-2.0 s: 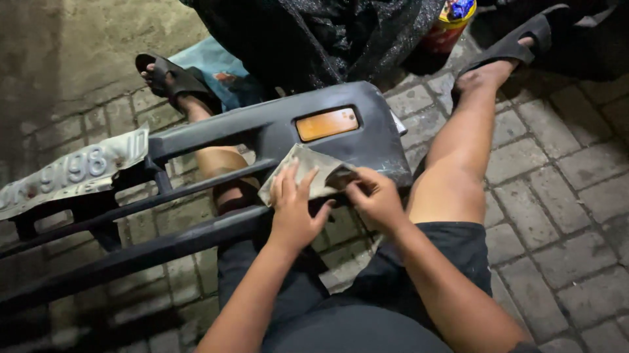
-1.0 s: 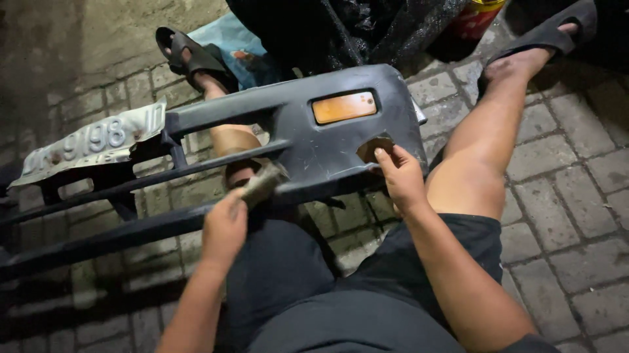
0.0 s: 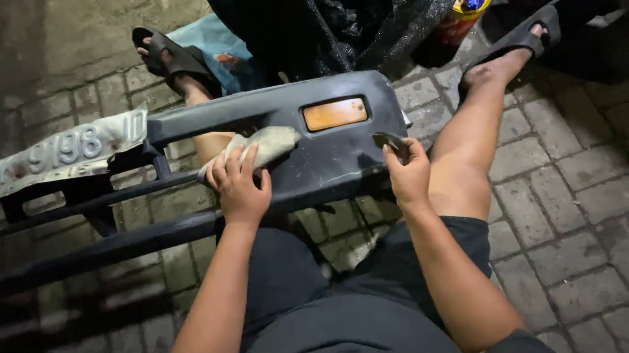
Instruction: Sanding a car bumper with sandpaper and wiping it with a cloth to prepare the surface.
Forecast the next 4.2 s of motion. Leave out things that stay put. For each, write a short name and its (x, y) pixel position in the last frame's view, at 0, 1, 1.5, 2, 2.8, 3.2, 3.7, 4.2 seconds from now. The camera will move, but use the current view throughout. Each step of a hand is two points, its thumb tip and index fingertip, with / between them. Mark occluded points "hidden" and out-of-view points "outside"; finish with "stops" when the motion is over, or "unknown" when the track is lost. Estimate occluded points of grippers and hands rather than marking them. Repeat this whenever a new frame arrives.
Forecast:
small piece of sandpaper: (389, 143) (326, 164) (331, 160) (331, 154) (346, 144) (360, 137) (319, 126) (310, 123)
right hand: (389, 146)/(395, 143) (317, 207)/(320, 174) (320, 205)/(324, 171) (320, 200)/(322, 167) (326, 188)/(333, 153) (335, 175)/(348, 141) (314, 167)/(315, 138) (300, 163)/(302, 132)

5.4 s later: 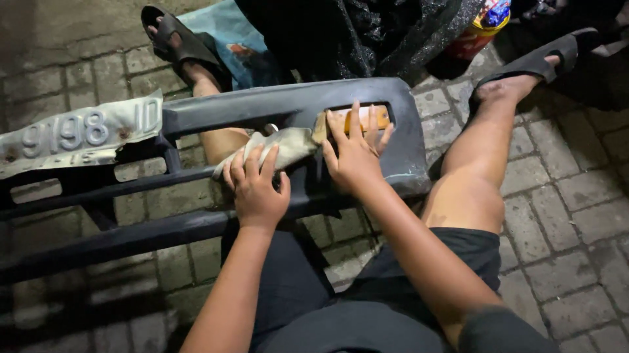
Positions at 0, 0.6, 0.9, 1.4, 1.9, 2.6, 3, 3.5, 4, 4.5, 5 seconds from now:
small piece of sandpaper: (321, 128) (316, 127) (319, 145) (328, 153) (382, 129) (341, 144) (347, 140) (387, 131) (390, 130) (377, 133) (370, 131)
right hand: (323, 144)/(330, 115) (318, 142)/(326, 118) (320, 161)/(330, 135) (335, 172)/(337, 139) (377, 142)/(382, 153) (351, 152)/(346, 140) (355, 146)/(355, 139) (397, 144)/(392, 123) (403, 136)/(399, 129) (389, 136)/(386, 129) (378, 131)/(376, 128)

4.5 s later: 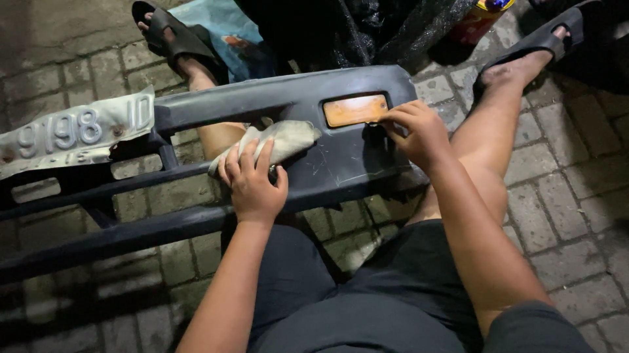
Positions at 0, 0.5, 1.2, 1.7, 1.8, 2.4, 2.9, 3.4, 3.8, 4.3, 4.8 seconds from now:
off-white cloth: (273, 142) (274, 141) (275, 142) (275, 143) (275, 143) (274, 144) (274, 143) (274, 143) (274, 143) (274, 143) (273, 159)
small piece of sandpaper: (374, 124) (367, 122) (358, 127) (353, 128) (359, 124) (361, 126) (372, 122) (368, 123) (330, 130) (427, 161) (393, 172)
left hand: (278, 169)/(270, 141) (277, 169)/(270, 141) (276, 169)/(270, 142) (277, 171)/(271, 142) (277, 170)/(270, 141) (277, 170)/(271, 142) (277, 171)/(270, 141) (277, 171)/(269, 143) (275, 170)/(268, 141) (277, 169)/(271, 142) (261, 186)/(260, 159)
right hand: (387, 127)/(383, 120) (375, 122)/(373, 119) (367, 127)/(366, 122) (366, 130)/(360, 122) (370, 127)/(364, 119) (376, 133)/(367, 122) (387, 130)/(379, 118) (386, 129)/(376, 120) (343, 133)/(337, 127) (436, 161)/(435, 156) (391, 186)/(393, 181)

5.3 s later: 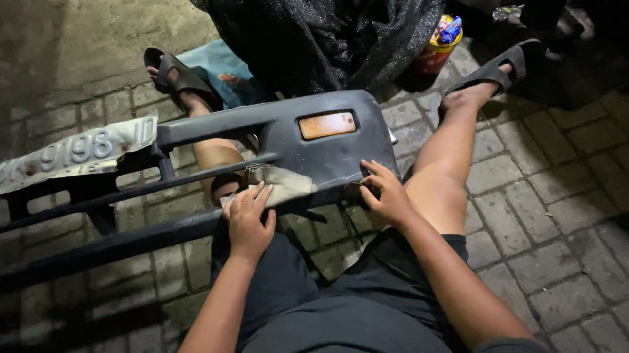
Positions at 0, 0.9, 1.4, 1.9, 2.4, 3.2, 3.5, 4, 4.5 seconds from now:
off-white cloth: (277, 185) (276, 187) (276, 186) (275, 183) (269, 182) (269, 180) (268, 179) (265, 177) (266, 174)
small piece of sandpaper: (362, 181) (362, 182) (362, 182) (364, 186) (414, 231) (424, 169) (407, 159) (440, 162) (473, 151)
left hand: (271, 211)/(270, 187) (270, 211)/(271, 188) (278, 212)/(271, 188) (282, 217)/(256, 180) (275, 217)/(245, 187) (275, 223)/(249, 193) (275, 223)/(248, 194) (274, 224)/(254, 189) (274, 220)/(249, 190)
right hand: (362, 189)/(364, 187) (363, 189)/(364, 186) (363, 189)/(364, 186) (367, 196)/(367, 192) (415, 243)/(404, 223) (417, 180)/(433, 173) (407, 162)/(414, 157) (436, 170)/(448, 164) (479, 158)/(473, 141)

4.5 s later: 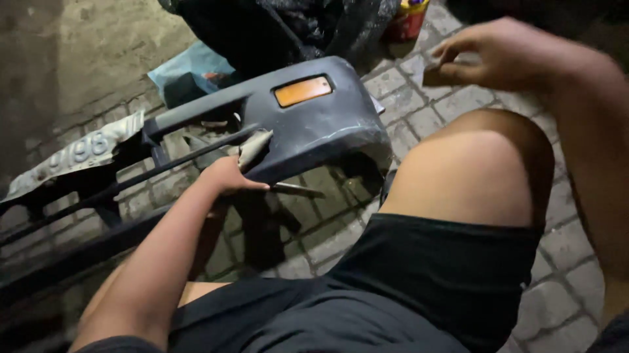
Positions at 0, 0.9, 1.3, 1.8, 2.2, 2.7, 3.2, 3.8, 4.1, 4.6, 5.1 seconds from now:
off-white cloth: (254, 148) (220, 87) (220, 69) (243, 94) (241, 94) (226, 88) stops
small piece of sandpaper: (434, 75) (376, 42) (323, 30) (327, 44) (270, 77) (272, 73) (274, 70) (263, 77) (258, 94) (276, 75) (294, 64)
left hand: (267, 188)/(241, 167) (204, 90)/(211, 80) (205, 64)/(200, 62) (230, 103)/(238, 84) (223, 107)/(234, 87) (216, 98)/(220, 89) stops
right hand: (440, 78)/(434, 66) (387, 55)/(380, 47) (321, 45)/(336, 46) (333, 52)/(327, 52) (291, 89)/(269, 77) (293, 86)/(273, 76) (307, 90)/(278, 74) (291, 94)/(262, 83) (295, 107)/(258, 99) (298, 84)/(275, 79) (319, 85)/(296, 66)

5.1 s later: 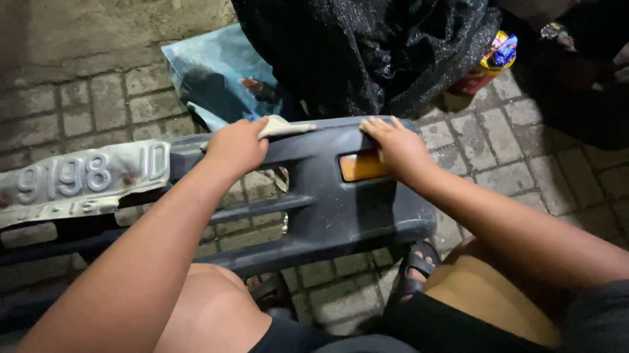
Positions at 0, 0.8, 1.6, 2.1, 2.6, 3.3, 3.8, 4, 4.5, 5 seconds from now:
off-white cloth: (276, 126) (277, 127) (274, 127) (276, 128) (278, 128) (275, 127) (341, 123) (352, 122) (322, 144) (396, 109)
small piece of sandpaper: (366, 126) (379, 123) (312, 139) (325, 142) (333, 146) (326, 194) (331, 199) stops
left hand: (263, 139)/(266, 120) (263, 140)/(267, 121) (263, 141)/(265, 120) (263, 140)/(265, 120) (263, 140)/(266, 121) (260, 138)/(267, 120) (370, 210)/(351, 178) (326, 189)/(322, 182) (296, 159)/(291, 153) (304, 186)/(303, 154)
right hand: (383, 150)/(363, 122) (395, 140)/(378, 120) (342, 161)/(308, 140) (349, 172)/(325, 139) (336, 174)/(342, 135) (351, 239)/(326, 182) (342, 187)/(337, 136) (370, 135)/(348, 114) (342, 181)/(330, 150) (413, 126)/(419, 125)

